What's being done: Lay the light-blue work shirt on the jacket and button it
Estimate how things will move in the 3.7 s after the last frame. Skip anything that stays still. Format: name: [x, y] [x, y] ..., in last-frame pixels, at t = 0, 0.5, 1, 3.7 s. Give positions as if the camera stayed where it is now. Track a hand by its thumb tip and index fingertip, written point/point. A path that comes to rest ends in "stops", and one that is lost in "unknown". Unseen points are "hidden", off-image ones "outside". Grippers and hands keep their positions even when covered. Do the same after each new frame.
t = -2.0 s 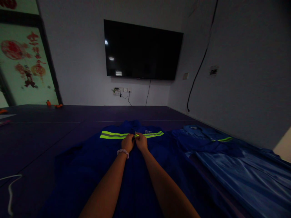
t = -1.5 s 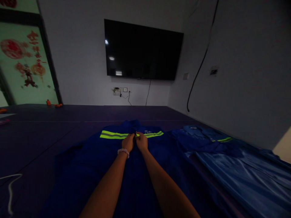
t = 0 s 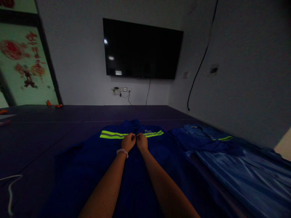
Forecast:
right hand: [138, 138]/[136, 137] [138, 139]/[136, 137] [151, 127]/[149, 125] unknown

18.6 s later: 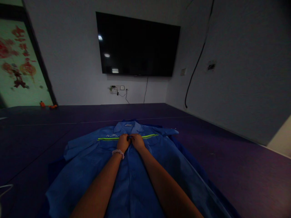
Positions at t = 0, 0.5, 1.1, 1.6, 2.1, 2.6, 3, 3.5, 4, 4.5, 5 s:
left hand: [129, 139]/[130, 139] [129, 139]/[130, 140] [129, 140]/[130, 139] [129, 139]/[130, 139] [128, 139]/[130, 139] [129, 138]/[130, 138] [132, 138]/[130, 142] [131, 136]/[126, 146] [129, 152]/[129, 158] [129, 149]/[131, 152] [130, 149]/[130, 152]
right hand: [133, 139]/[128, 136] [133, 139]/[130, 138] [133, 139]/[129, 137] [133, 139]/[130, 137] [133, 138]/[130, 136] [134, 138]/[131, 137] [136, 136]/[133, 134] [135, 136]/[133, 134] [133, 152]/[130, 150] stops

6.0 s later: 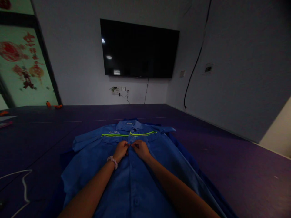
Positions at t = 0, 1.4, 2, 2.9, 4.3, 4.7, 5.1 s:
left hand: [130, 144]/[129, 149] [130, 145]/[131, 149] [133, 149]/[129, 155] [135, 149]/[131, 150] [132, 147]/[134, 148] stops
right hand: [132, 146]/[131, 147] [134, 147]/[133, 148] [133, 144]/[133, 148] [134, 144]/[133, 148] [136, 146]/[133, 140] [136, 146]/[132, 145] [136, 146]/[133, 146]

